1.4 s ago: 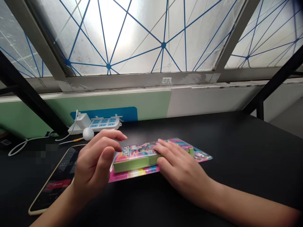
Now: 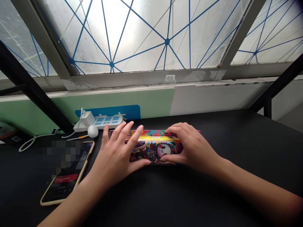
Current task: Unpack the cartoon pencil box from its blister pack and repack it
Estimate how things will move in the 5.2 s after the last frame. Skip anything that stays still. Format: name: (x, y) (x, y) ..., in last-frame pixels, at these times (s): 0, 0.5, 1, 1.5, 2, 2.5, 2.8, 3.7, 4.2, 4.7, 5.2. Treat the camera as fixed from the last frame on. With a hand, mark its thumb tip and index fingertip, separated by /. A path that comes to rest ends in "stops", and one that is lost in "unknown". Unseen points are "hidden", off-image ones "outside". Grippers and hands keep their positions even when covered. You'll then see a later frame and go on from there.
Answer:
cartoon printed backing card: (154, 134) (161, 145) (155, 150) (155, 149) (154, 148) (158, 148) (167, 146) (174, 144) (192, 145) (194, 144) (219, 150)
green cartoon pencil box: (151, 150) (154, 158) hidden hidden hidden hidden hidden (130, 149) (135, 149) (138, 148) (135, 145)
clear plastic blister tray: (153, 149) hidden hidden hidden hidden hidden hidden (128, 149) (137, 149) (140, 148) (139, 144)
left hand: (144, 156)/(142, 129) (147, 160)/(143, 154) (150, 171)/(146, 141) (146, 169)/(140, 136) (135, 172)/(137, 134) (134, 171)/(137, 135) (138, 175)/(139, 137) (123, 140)/(124, 128) (117, 139)/(118, 125) (149, 159)/(147, 140) (137, 151)/(140, 138)
right hand: (162, 155)/(167, 133) (162, 156)/(157, 153) (154, 176)/(147, 155) (155, 188)/(146, 154) (133, 192)/(127, 154) (140, 190)/(131, 152) (156, 183)/(142, 151) (164, 170)/(152, 147) (175, 164)/(166, 148) (172, 154)/(158, 143) (202, 152)/(185, 142)

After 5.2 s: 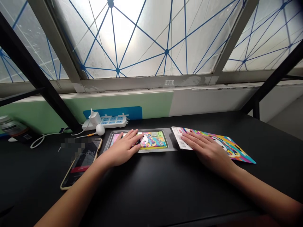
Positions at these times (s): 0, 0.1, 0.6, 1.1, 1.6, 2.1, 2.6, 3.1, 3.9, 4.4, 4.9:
cartoon printed backing card: (211, 144) (210, 144) (155, 164) (158, 163) (157, 163) stops
green cartoon pencil box: (140, 140) (140, 140) (148, 135) (148, 135) (148, 135) (148, 135) (144, 136) (145, 136) (146, 136) (156, 169) (159, 167)
clear plastic blister tray: (143, 141) (143, 140) (150, 136) stops
left hand: (142, 145)/(144, 135) (142, 144)/(144, 134) (149, 139)/(149, 131) (149, 141)/(149, 132) (150, 146)/(149, 132) (150, 141)/(149, 132) (146, 140)/(144, 134) (146, 139)/(145, 132) (135, 141)/(136, 132) (135, 187)/(140, 167) (133, 185)/(128, 152)
right hand: (197, 146)/(182, 137) (198, 150)/(183, 140) (133, 197)/(126, 177) (137, 184)/(128, 171) (134, 186)/(131, 172) (131, 185)/(132, 172) (153, 136)/(154, 131) (158, 139)/(156, 129) (163, 136)/(161, 130) (185, 172)/(178, 171) (187, 184)/(181, 158)

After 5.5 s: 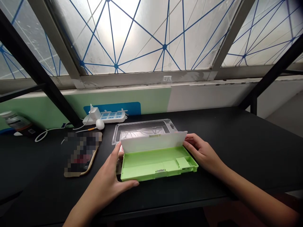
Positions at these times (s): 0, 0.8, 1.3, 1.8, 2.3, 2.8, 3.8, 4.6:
green cartoon pencil box: (157, 161) (157, 156) (155, 155) (152, 155) (151, 155) (149, 158) (156, 155) (147, 127)
left hand: (133, 176)/(120, 141) (130, 164)/(132, 156) (128, 162)/(126, 146) (128, 164)/(123, 144) (131, 169)/(119, 139) (122, 161)/(126, 147) (130, 169)/(120, 141) (131, 132)/(127, 121)
right hand: (184, 143)/(180, 140) (179, 149)/(179, 148) (177, 147)/(181, 149) (159, 153)/(156, 145) (151, 145)/(152, 145) (165, 169)/(166, 167) (184, 168)/(179, 146) (165, 134)/(163, 126)

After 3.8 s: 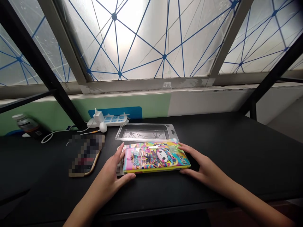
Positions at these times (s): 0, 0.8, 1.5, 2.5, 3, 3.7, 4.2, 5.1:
cartoon printed backing card: (151, 151) (151, 151) (147, 149) (159, 156) (175, 145) (181, 140) (186, 141) (190, 139)
green cartoon pencil box: (156, 158) (148, 131) (146, 133) (136, 132) (133, 139) (135, 143) stops
clear plastic blister tray: (146, 133) (146, 133) (145, 130) (137, 129) (136, 135) (140, 138) (140, 139) (142, 138)
left hand: (131, 170)/(122, 143) (132, 135)/(129, 125) (141, 142)/(141, 130) (136, 137)/(136, 129) (138, 140)/(137, 139) (140, 144)/(140, 138) stops
right hand: (183, 171)/(178, 149) (165, 137)/(163, 130) (156, 175)/(146, 159) (159, 150)/(163, 147) (171, 136)/(176, 138) (171, 134)/(174, 135) (177, 134)/(180, 134) (170, 136)/(173, 135)

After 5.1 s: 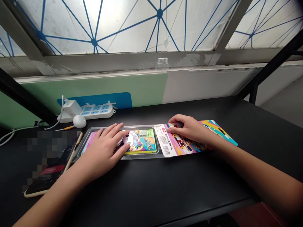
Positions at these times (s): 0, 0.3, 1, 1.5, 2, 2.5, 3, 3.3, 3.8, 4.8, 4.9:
cartoon printed backing card: (196, 137) (198, 136) (195, 143) (195, 144) (188, 141) (153, 146) (154, 146) (153, 147) (154, 148) (154, 144) (151, 140)
green cartoon pencil box: (121, 142) (121, 142) (127, 148) (131, 150) (133, 150) hidden hidden hidden hidden hidden hidden
clear plastic blister tray: (124, 143) (124, 143) (129, 148) (133, 150) (133, 150) hidden hidden hidden hidden hidden hidden
left hand: (128, 144)/(129, 133) (128, 144)/(129, 133) (138, 148)/(137, 136) (116, 130)/(121, 124) (104, 127)/(112, 119) (99, 126)/(106, 119) (115, 134)/(107, 120) (114, 133)/(107, 119) (111, 132)/(109, 126) (113, 126)/(113, 125) (110, 123)/(113, 125)
right hand: (166, 129)/(169, 127) (170, 129)/(172, 126) (163, 132)/(167, 130) (166, 133)/(168, 131) (164, 138)/(163, 125) (118, 147)/(125, 133) (162, 129)/(163, 126) (159, 134)/(159, 130) (160, 134)/(159, 129) (160, 132)/(165, 127) (162, 130)/(167, 125)

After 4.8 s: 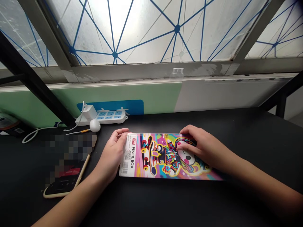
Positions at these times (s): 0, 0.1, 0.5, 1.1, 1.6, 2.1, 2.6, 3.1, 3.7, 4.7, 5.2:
cartoon printed backing card: (169, 156) (168, 151) (168, 143) (159, 163) (159, 167) (160, 167) (160, 167) (158, 167) (163, 130) (161, 142) (162, 143)
green cartoon pencil box: hidden hidden (163, 131) (156, 146) (158, 151) (158, 150) (159, 150) (157, 150) (163, 146) hidden hidden
clear plastic blister tray: hidden hidden (165, 130) (157, 148) (159, 152) (159, 152) (160, 152) (158, 152) (164, 144) hidden hidden
left hand: (128, 133)/(128, 131) (126, 129)/(128, 132) (124, 129)/(128, 132) (141, 146)/(140, 137) (143, 164)/(146, 141) (144, 164)/(146, 141) (144, 165)/(145, 141) (141, 162)/(140, 135) (143, 151)/(139, 123) (140, 159)/(137, 156) (131, 137)/(125, 123)
right hand: (177, 143)/(181, 138) (179, 141)/(184, 136) (186, 138)/(190, 136) (180, 156)/(182, 159) (173, 161)/(173, 156) (173, 166)/(167, 136) (174, 166)/(166, 137) (175, 167)/(166, 138) (178, 149)/(177, 129) (174, 157)/(168, 154) (173, 166)/(161, 144)

